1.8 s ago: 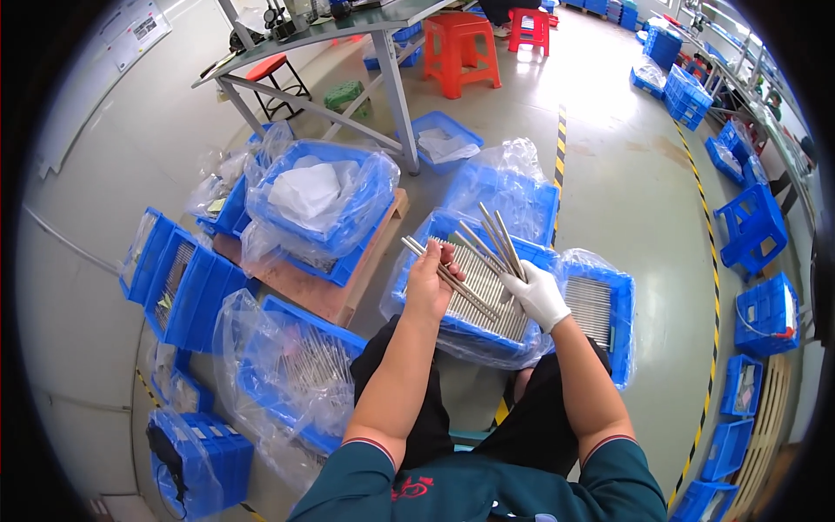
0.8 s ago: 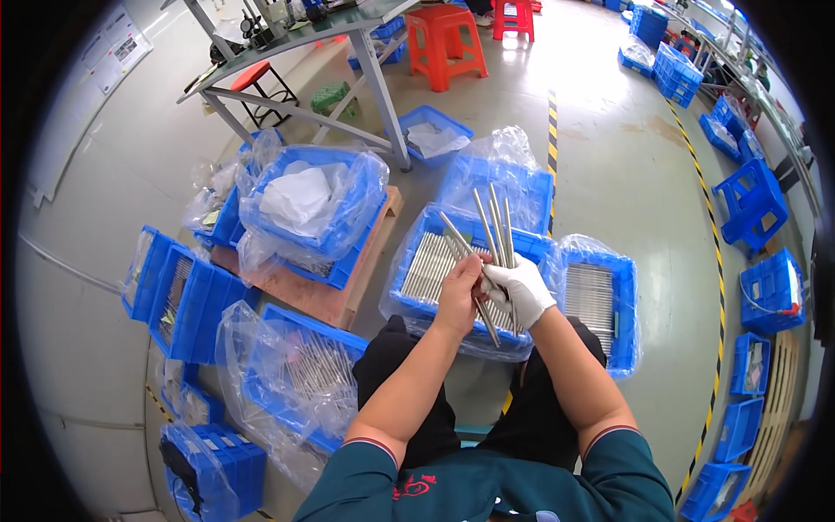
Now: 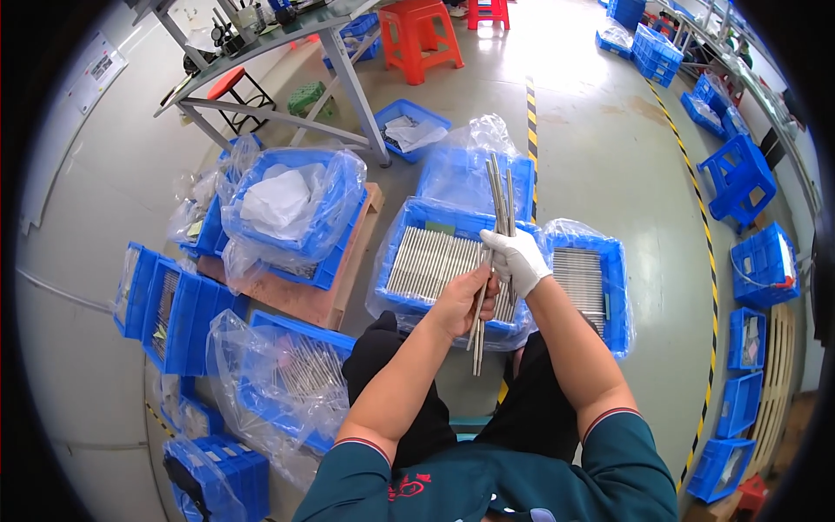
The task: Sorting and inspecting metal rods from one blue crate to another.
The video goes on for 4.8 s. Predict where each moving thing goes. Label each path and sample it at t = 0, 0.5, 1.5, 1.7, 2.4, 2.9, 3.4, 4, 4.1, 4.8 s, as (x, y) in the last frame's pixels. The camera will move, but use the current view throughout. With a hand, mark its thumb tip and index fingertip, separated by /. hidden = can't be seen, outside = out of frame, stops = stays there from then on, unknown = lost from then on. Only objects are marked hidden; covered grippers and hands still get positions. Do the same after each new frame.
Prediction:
bunch of metal rods: (497, 248) (514, 248) (460, 257) (457, 261) (471, 260) (492, 260) (487, 276) (438, 281) (439, 279) (458, 272)
left hand: (484, 262)/(489, 287) (466, 258)/(481, 284) (403, 232)/(426, 237) (420, 234)/(442, 235) (459, 247)/(472, 257) (492, 271)/(492, 290) (465, 256)/(481, 279) (414, 235)/(434, 242) (413, 233)/(433, 238) (452, 247)/(466, 255)
right hand: (486, 231)/(495, 243) (513, 220)/(517, 237) (479, 266)/(479, 270) (478, 266)/(476, 265) (471, 255)/(465, 253) (492, 225)/(494, 238) (498, 230)/(502, 247) (478, 255)/(477, 268) (478, 263)/(476, 271) (468, 260)/(460, 261)

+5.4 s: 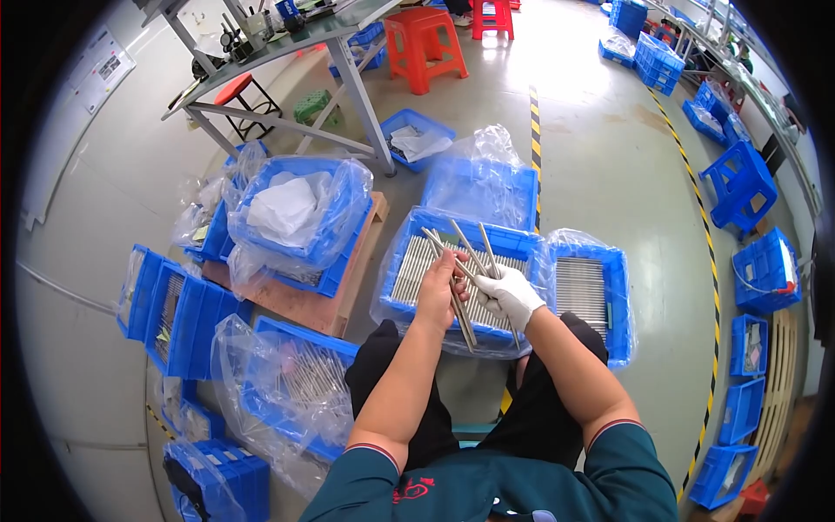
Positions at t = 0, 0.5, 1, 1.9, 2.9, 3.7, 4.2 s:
bunch of metal rods: (459, 284) (461, 281) (489, 312) (449, 284) (458, 288) (461, 290) (493, 313)
left hand: (449, 252)/(464, 259) (459, 258)/(468, 271) (496, 288)/(496, 308) (429, 246)/(448, 255) (455, 253)/(467, 262) (462, 258)/(470, 277) (498, 289)/(498, 311)
right hand: (476, 276)/(477, 284) (482, 257)/(480, 267) (542, 206)/(540, 220) (488, 262)/(490, 275) (469, 280)/(465, 257) (487, 244)/(483, 258) (534, 209)/(532, 225)

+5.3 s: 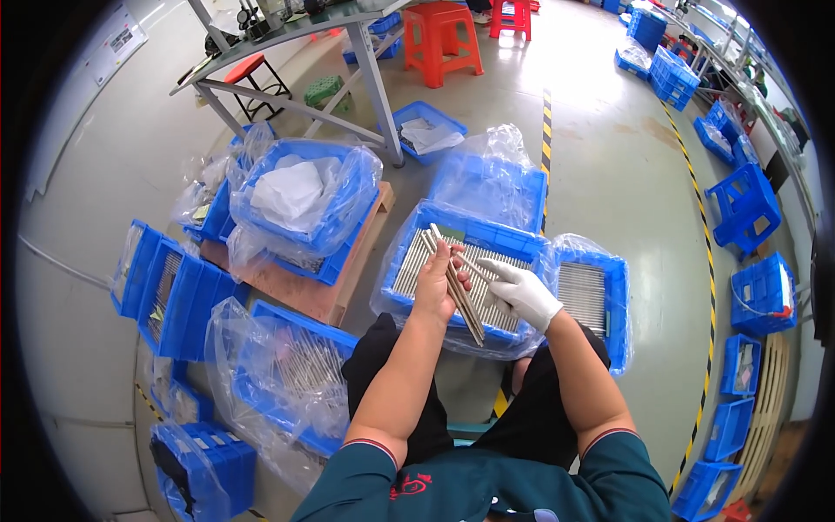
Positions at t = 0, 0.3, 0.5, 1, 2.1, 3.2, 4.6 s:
bunch of metal rods: (457, 284) (473, 291) (468, 292) (462, 287) (498, 322) (483, 284) (465, 285)
left hand: (439, 241)/(456, 252) (470, 255)/(483, 266) (460, 251)/(473, 262) (452, 246)/(468, 258) (514, 293)/(511, 313) (487, 258)/(496, 277) (528, 302)/(521, 314)
right hand: (495, 286)/(484, 266) (485, 276)/(483, 251) (481, 259)/(476, 254) (485, 283)/(481, 298) (553, 214)/(544, 228) (491, 309)/(485, 325) (468, 277)/(469, 275)

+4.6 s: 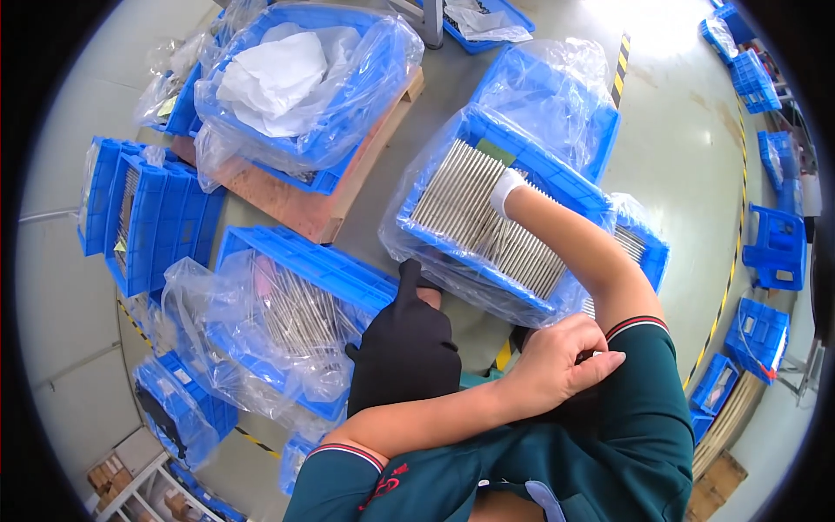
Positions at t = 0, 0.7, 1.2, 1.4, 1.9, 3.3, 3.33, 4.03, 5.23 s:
small metal gauge pin: hidden hidden hidden hidden hidden (576, 323) (575, 323) (573, 297) (570, 296)
left hand: (616, 358)/(596, 356) (615, 361)/(598, 359) (613, 355)/(602, 355) (613, 356)/(602, 356) (607, 358)/(591, 363) (583, 308)/(577, 331) (580, 306)/(575, 329) (578, 276)/(568, 306) (573, 276)/(565, 304)
right hand: (505, 212)/(505, 208) (513, 228)/(534, 208) (501, 230)/(527, 214) (492, 233)/(514, 209) (524, 183)/(529, 171) (642, 302)/(642, 295) (638, 313)/(636, 306) (605, 310)/(608, 300) (595, 329)/(596, 328)

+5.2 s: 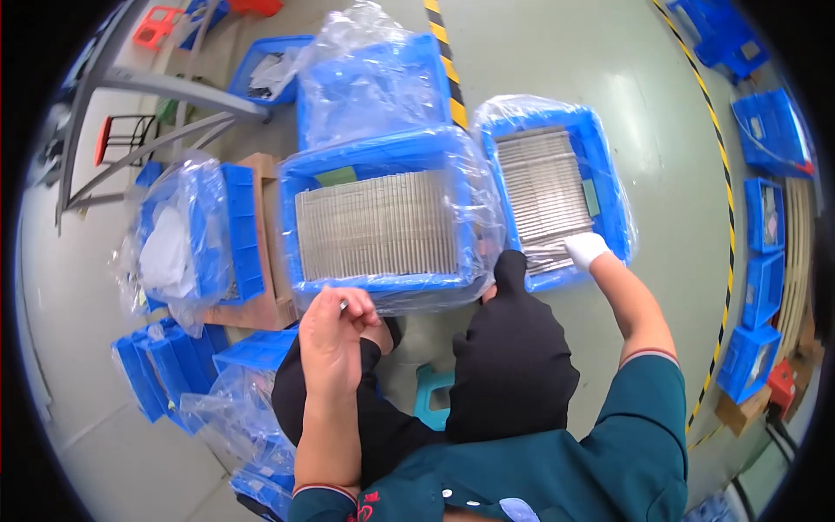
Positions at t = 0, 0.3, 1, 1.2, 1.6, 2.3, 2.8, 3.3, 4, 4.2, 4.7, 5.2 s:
bunch of metal rods: (551, 252) (557, 247) (215, 410) (248, 357) (263, 317) (264, 264) (272, 259) (273, 232) (401, 194) (289, 282) (220, 339) (237, 366)
small metal gauge pin: (343, 305) (273, 301) (229, 271) (238, 273) hidden hidden hidden hidden hidden hidden hidden hidden
left hand: (319, 291)/(351, 312) (252, 290)/(288, 305) (210, 268)/(240, 268) (217, 269)/(247, 267) (228, 267)/(264, 266) (242, 271)/(266, 264) (263, 277)/(288, 268) (255, 281)/(278, 289) (347, 307)/(370, 325) (303, 292)/(338, 305) (296, 295)/(320, 299) (212, 283)/(241, 270)
right hand: (572, 251)/(574, 249) (570, 252)/(582, 249) (331, 306)/(339, 285) (333, 304)/(347, 294) (319, 303)/(339, 287) (288, 297)/(304, 281) (288, 289)/(298, 276) (287, 251)/(308, 230) (442, 95)/(454, 116) (367, 172)/(390, 185) (316, 267)/(333, 253) (321, 303)/(333, 296)

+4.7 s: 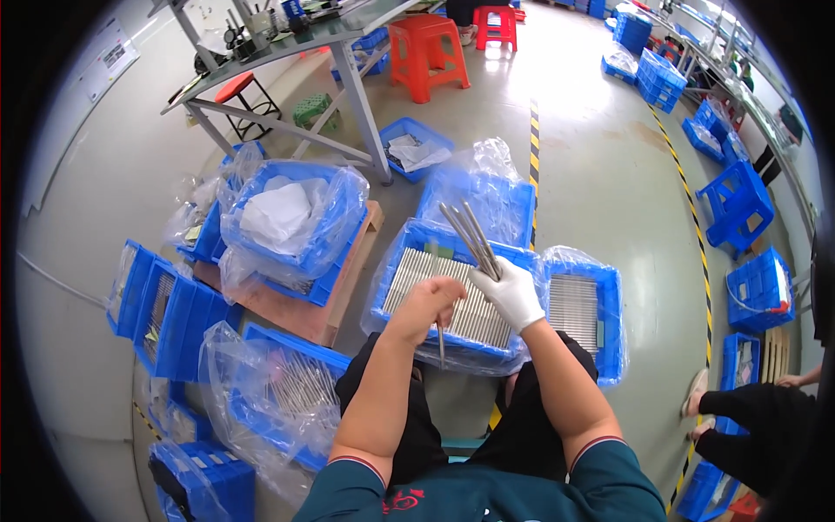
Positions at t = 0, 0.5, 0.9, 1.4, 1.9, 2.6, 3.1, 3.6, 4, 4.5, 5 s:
bunch of metal rods: (478, 251) (455, 277) (462, 270) (473, 259) (493, 245) (522, 267) (477, 255) (458, 278) (442, 269) (449, 268) (447, 261)
left hand: (457, 281)/(461, 296) (392, 244)/(417, 251) (403, 248)/(426, 254) (450, 264)/(466, 270) (456, 277)/(461, 296) (459, 289)/(470, 312) (464, 281)/(475, 296) (404, 252)/(425, 258) (423, 266)/(436, 270) stops
right hand: (474, 274)/(479, 274) (462, 297)/(463, 301) (469, 288)/(471, 284) (468, 278)/(466, 278) (480, 255)/(479, 255) (510, 243)/(512, 258) (482, 260)/(485, 262) (479, 293)/(481, 295) (451, 284)/(449, 279) (447, 278)/(450, 281) (456, 269)/(462, 272)

